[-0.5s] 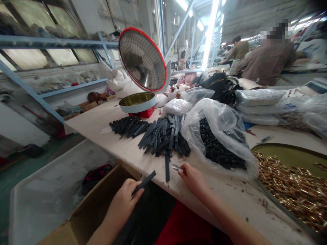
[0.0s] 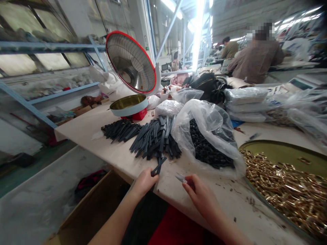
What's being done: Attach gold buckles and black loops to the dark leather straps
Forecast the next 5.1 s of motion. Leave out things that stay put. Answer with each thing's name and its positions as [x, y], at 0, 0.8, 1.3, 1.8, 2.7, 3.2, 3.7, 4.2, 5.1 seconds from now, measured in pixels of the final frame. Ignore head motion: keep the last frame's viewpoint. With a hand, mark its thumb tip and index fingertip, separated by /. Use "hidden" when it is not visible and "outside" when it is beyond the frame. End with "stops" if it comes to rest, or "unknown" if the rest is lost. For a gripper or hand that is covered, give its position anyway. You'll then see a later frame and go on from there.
thread snips: [182, 180] [184, 197] [186, 200] [194, 200] [196, 201] [199, 203] [196, 205] [202, 209] [193, 211]
dark leather strap: [155, 171] [163, 202] [162, 204] [166, 203] [188, 233] [172, 206] [171, 205] [176, 204] [170, 204]
dark leather strap: [159, 162] [178, 196] [177, 201] [188, 182] [185, 202] [185, 209] [183, 214] [189, 207] [181, 215]
left hand: [159, 177]/[157, 177] [178, 210]/[179, 198] [177, 215]/[180, 201] [168, 209]/[169, 212] [177, 220]/[181, 216] [187, 211]/[182, 213] [187, 207]/[180, 214] [188, 214]/[184, 219] [187, 210]/[179, 215]
right hand: [186, 183]/[186, 183] [187, 202]/[186, 201] [192, 206]/[190, 205] [198, 208]/[195, 205] [192, 206]/[197, 203] [191, 204]/[195, 203] [188, 204]/[189, 210] [190, 211]/[196, 221] [202, 219]/[197, 216]

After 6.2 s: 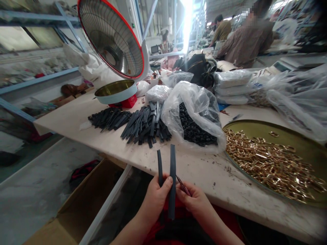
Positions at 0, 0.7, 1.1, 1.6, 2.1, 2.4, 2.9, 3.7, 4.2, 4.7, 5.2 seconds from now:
thread snips: [183, 186] [194, 182] [182, 188] [181, 189] [181, 188] [182, 188] [182, 190] [215, 180] outside outside outside
dark leather strap: [160, 177] [165, 180] [157, 178] [158, 179] [158, 179] [160, 180] [161, 180] [163, 174] [177, 168] [190, 162] [200, 173]
dark leather strap: [173, 182] [172, 180] [168, 182] [169, 182] [169, 183] [171, 183] [172, 183] [169, 186] [183, 175] [196, 165] [207, 177]
left hand: [172, 177]/[172, 183] [171, 180]/[171, 184] [171, 177]/[169, 181] [170, 177]/[169, 182] [169, 177]/[169, 182] [170, 178]/[171, 184] [172, 179]/[172, 184] [167, 173]/[170, 172] unknown
right hand: [174, 187]/[177, 196] [184, 185]/[186, 193] [186, 194]/[184, 190] [186, 195]/[184, 191] [186, 195]/[184, 191] [186, 195]/[185, 192] [187, 194]/[185, 195] [220, 185]/[216, 186] outside outside [203, 148]/[203, 156]

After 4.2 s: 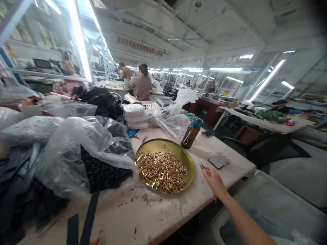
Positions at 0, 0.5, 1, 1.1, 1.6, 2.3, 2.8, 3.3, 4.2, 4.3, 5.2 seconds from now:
thread snips: [205, 170] [194, 154] [201, 163] stops
dark leather strap: outside outside outside outside [92, 224] [77, 215] [62, 236] [70, 242] [104, 238] [103, 239] [73, 234]
dark leather strap: outside [104, 241] outside outside [106, 221] [83, 242] [86, 227] outside [119, 225] [116, 232] [125, 202]
small black loop: hidden hidden hidden hidden hidden [118, 178] [109, 193] [114, 205] [120, 221] [121, 221] hidden
right hand: [205, 171]/[205, 168] [190, 155]/[191, 151] [107, 210]/[113, 217] [103, 218]/[112, 222] [151, 174]/[151, 176] [122, 179]/[118, 179] [108, 195]/[112, 197] [115, 206]/[118, 203] [112, 237]/[114, 229] [116, 232]/[118, 225] [149, 171]/[151, 174]

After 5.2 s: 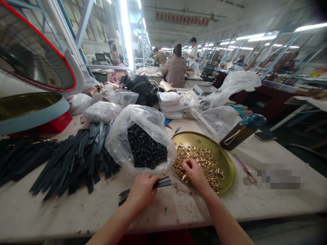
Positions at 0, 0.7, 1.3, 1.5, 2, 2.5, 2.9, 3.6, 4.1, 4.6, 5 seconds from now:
dark leather strap: [127, 193] [132, 197] [139, 200] stops
dark leather strap: [159, 183] [166, 163] [166, 183] [162, 191] [159, 204] [156, 208] [154, 204] [145, 184] [148, 211] [151, 206] [150, 218]
gold buckle: hidden [176, 173] [179, 177] [168, 185] [159, 202] [153, 209] [151, 205] hidden hidden [148, 203] [154, 209]
small black loop: hidden hidden hidden hidden hidden hidden hidden [153, 180] [155, 207] [154, 204] [156, 217]
left hand: [154, 187]/[162, 181] [165, 169]/[170, 165] [168, 184]/[168, 191] [166, 192]/[167, 200] [162, 208]/[162, 215] [158, 211]/[156, 220] [155, 207]/[149, 214] [145, 186]/[145, 192] [152, 212]/[152, 220] [150, 208]/[149, 198] [153, 216]/[149, 216]
right hand: [182, 163]/[184, 166] [177, 177]/[178, 176] [182, 176]/[181, 177] [171, 187]/[172, 184] [162, 201]/[163, 206] [161, 201]/[160, 211] [156, 203]/[158, 211] [152, 178]/[153, 183] [155, 203]/[156, 201] [159, 196]/[151, 203] [155, 218]/[153, 219]

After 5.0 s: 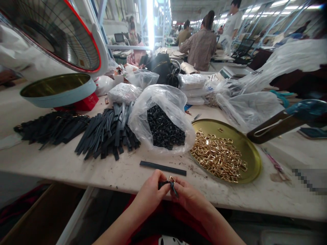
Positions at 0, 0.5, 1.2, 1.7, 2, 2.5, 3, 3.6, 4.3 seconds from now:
dark leather strap: [163, 168] [163, 168] [163, 168] [163, 168] [163, 168] [165, 165] [140, 175] [148, 182] [163, 169]
dark leather strap: [168, 185] [167, 194] [169, 199] [170, 199] [169, 191] [167, 173] [164, 172] [160, 170] [160, 170]
gold buckle: [171, 180] [176, 183] [178, 190] hidden hidden hidden hidden [183, 171] [183, 171]
small black loop: [172, 186] [170, 193] [171, 198] [172, 198] [171, 191] hidden hidden [178, 171] [178, 171]
small black loop: hidden hidden hidden hidden hidden hidden hidden [173, 142] [175, 161]
left hand: [170, 184]/[166, 184] [171, 198]/[170, 185] [171, 200]/[170, 189] [170, 201]/[169, 214] [167, 193]/[167, 200] [163, 163]/[162, 165] [151, 173]/[148, 174] [161, 171]/[164, 166] [163, 170]/[168, 177]
right hand: [173, 185]/[170, 187] [171, 185]/[176, 181] [172, 192]/[175, 194] [176, 198]/[175, 201] [175, 190]/[169, 188] [179, 173]/[178, 173] [178, 166]/[176, 171] [174, 142]/[173, 142] [177, 160]/[174, 158]

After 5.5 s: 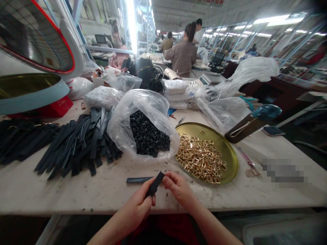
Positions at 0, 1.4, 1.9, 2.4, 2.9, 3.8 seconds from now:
dark leather strap: [154, 186] [146, 203] [150, 201] [150, 211] [156, 216] [156, 189]
gold buckle: hidden [158, 189] [151, 201] [150, 205] [154, 219] hidden
left hand: [153, 196]/[157, 179] [149, 200]/[151, 208] [153, 202]/[152, 206] [154, 208]/[151, 219] [158, 212]/[153, 220] [157, 190]/[159, 192]
right hand: [165, 176]/[162, 179] [160, 191]/[162, 185] [154, 200]/[156, 202] [156, 211]/[155, 212] [158, 208]/[160, 209] [178, 158]/[177, 163]

